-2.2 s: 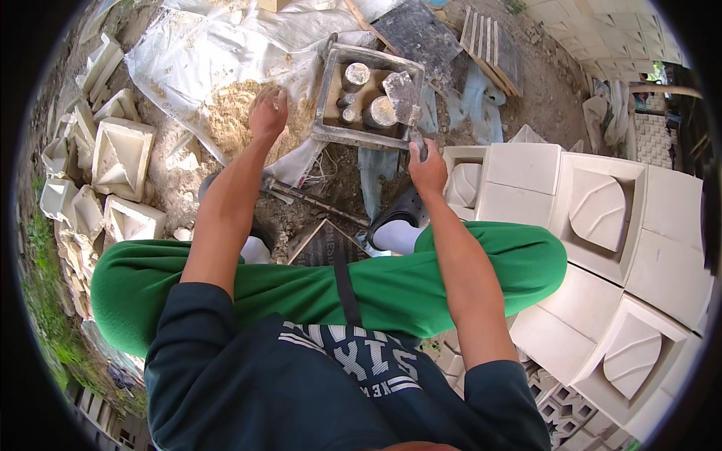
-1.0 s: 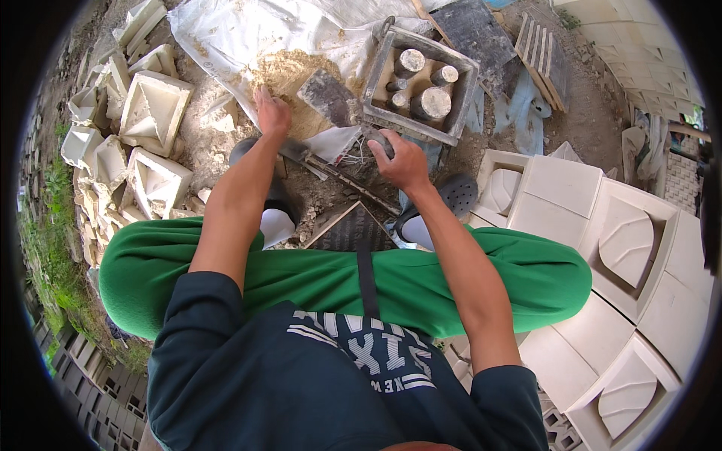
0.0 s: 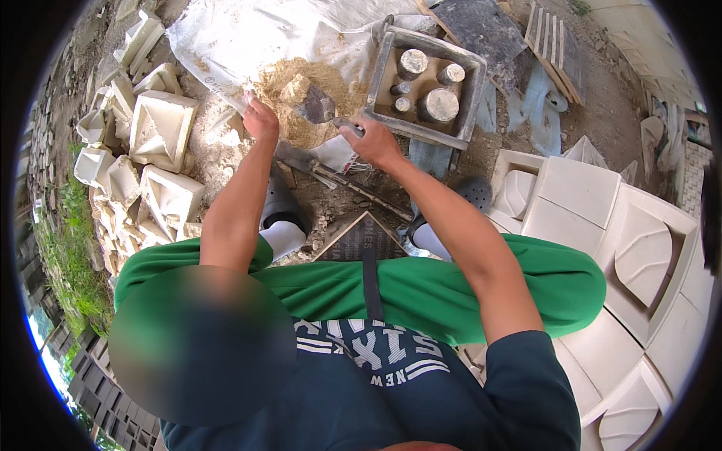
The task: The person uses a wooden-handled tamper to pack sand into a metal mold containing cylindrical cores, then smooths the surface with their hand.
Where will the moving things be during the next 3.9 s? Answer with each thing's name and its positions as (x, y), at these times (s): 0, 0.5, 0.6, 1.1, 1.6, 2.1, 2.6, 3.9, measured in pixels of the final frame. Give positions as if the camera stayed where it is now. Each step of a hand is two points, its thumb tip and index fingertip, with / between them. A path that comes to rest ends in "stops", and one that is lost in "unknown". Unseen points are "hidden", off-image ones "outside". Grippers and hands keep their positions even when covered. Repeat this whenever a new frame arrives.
metal trowel: (320, 108) (442, 84) (456, 93) (478, 118) (496, 122) (513, 116) (524, 125) (503, 117)
left hand: (254, 98)/(254, 92) (335, 67)/(336, 60) (356, 68)/(357, 56) (409, 111)/(402, 77) (405, 117)/(389, 90) (412, 127)/(400, 92) (440, 144)/(450, 109) (428, 131)/(399, 85)
right hand: (345, 131)/(356, 124) (488, 109)/(493, 107) (504, 118)/(508, 116) (513, 136)/(523, 127) (510, 124)/(520, 111) (519, 117)/(527, 102) (526, 119)/(535, 108) (501, 113)/(514, 113)

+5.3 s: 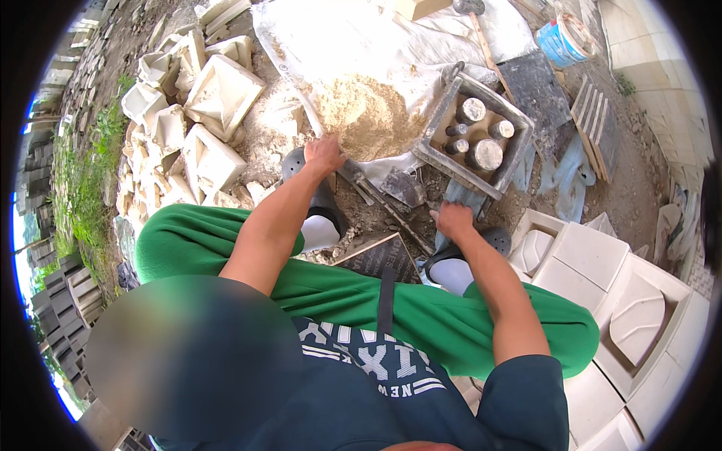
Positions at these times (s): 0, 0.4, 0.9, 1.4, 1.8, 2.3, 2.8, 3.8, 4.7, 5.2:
pair of tamping rods: (381, 203) (373, 197) (376, 195) (383, 185) (462, 73) (563, 126) (502, 112) (508, 140) (505, 131) (518, 140)
left hand: (345, 157)/(334, 144) (348, 164)/(332, 144) (359, 176)/(363, 154) (366, 180)/(365, 171) (412, 112)/(395, 119) (469, 103)/(463, 93) (432, 116)/(430, 117) (434, 114)/(430, 122) stops
right hand: (434, 214)/(445, 210) (395, 231)/(401, 228) (397, 219)/(400, 213) (403, 209)/(408, 192) (557, 42)/(488, 52) (579, 99)/(577, 127) (491, 93)/(494, 111) (502, 117)/(505, 135) (503, 114)/(506, 132) (515, 118)/(517, 138)

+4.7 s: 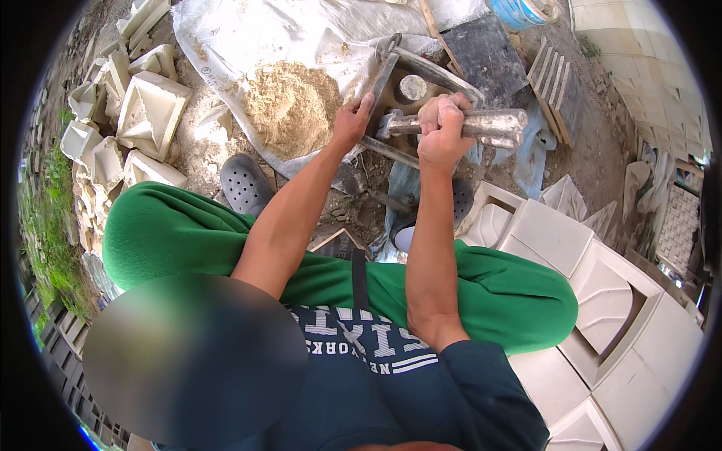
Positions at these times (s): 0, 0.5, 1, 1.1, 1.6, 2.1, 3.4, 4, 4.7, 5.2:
pair of tamping rods: (449, 125) (464, 137) (448, 124) (458, 132) (455, 138) (455, 135) (448, 137) (453, 136) (462, 139) (446, 106)
right hand: (445, 105)/(449, 126) (460, 111)/(462, 135) (441, 99)/(442, 115) (455, 106)/(453, 123) (440, 112)/(440, 130) (453, 110)/(451, 130) (439, 112)/(441, 132) (450, 113)/(450, 132) (461, 113)/(458, 131) (431, 84)/(435, 98)

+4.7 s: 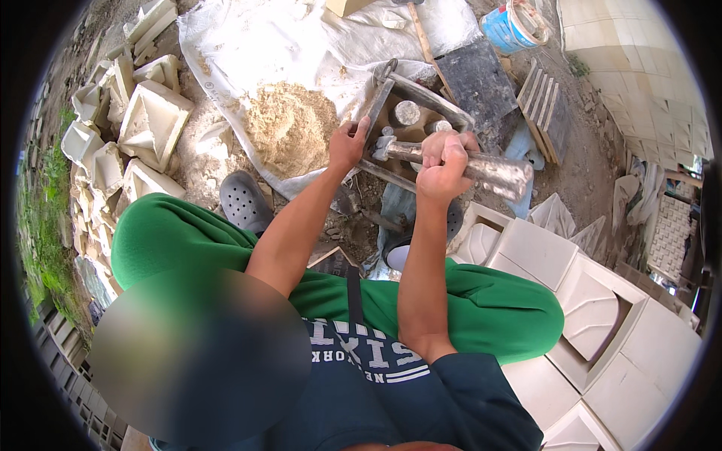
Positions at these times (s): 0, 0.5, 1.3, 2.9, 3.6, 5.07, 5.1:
pair of tamping rods: (451, 161) (437, 130) (461, 109) (454, 95) (448, 92) (432, 128) (426, 120)
left hand: (367, 120)/(360, 127) (370, 118)/(364, 125) (370, 129)/(365, 117) stops
right hand: (451, 137)/(448, 154) (424, 109)/(428, 122) (457, 83)/(457, 102) (441, 69)/(447, 72) (438, 67)/(439, 76) (417, 96)/(420, 115) (416, 93)/(418, 111)

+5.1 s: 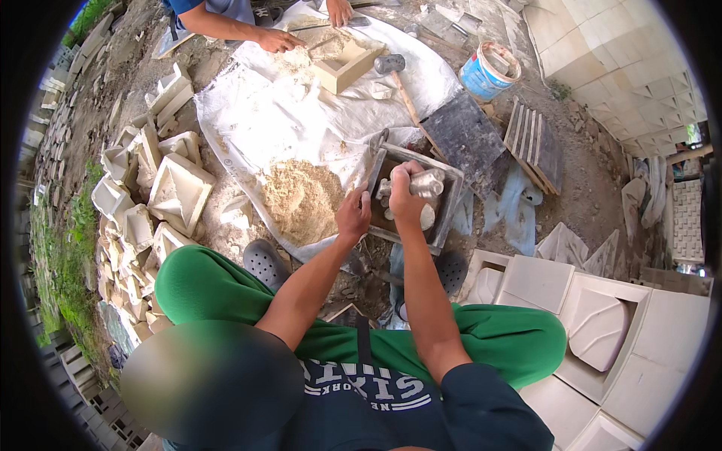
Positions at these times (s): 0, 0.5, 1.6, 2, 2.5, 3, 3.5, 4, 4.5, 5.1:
pair of tamping rods: (408, 186) (419, 196) (414, 206) (446, 212) (452, 199) (430, 181) (417, 171) (426, 172) (420, 170) (420, 177)
left hand: (366, 195)/(366, 185) (366, 194)/(366, 185) (354, 190)/(356, 189) (355, 190)/(359, 193) (384, 204)/(376, 193) (388, 207)/(383, 200) (391, 207)/(372, 201) (391, 205)/(364, 192) stops
right hand: (396, 164)/(400, 179) (409, 177)/(410, 192) (393, 187)/(394, 196) (471, 198)/(449, 194) (486, 215)/(440, 161) (449, 189)/(420, 173) (427, 162)/(411, 166) (448, 158)/(423, 163) (435, 138)/(421, 161) (439, 148)/(426, 172)

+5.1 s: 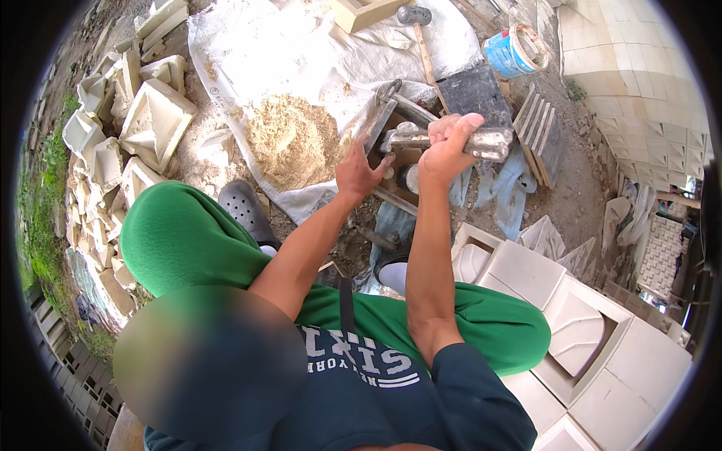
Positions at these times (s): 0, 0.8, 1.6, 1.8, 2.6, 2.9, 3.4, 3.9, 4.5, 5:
pair of tamping rods: (447, 140) (448, 157) (446, 144) (441, 141) (458, 161) (459, 157) (453, 151) (438, 129) (455, 118) (464, 128)
right hand: (477, 115)/(453, 136) (467, 134)/(444, 151) (471, 121)/(453, 135) (472, 127)/(452, 141) (490, 149)/(460, 155) (486, 140)/(460, 150) (487, 140)/(458, 145) (447, 107)/(437, 121) (483, 95)/(459, 109) (485, 113)/(471, 105)

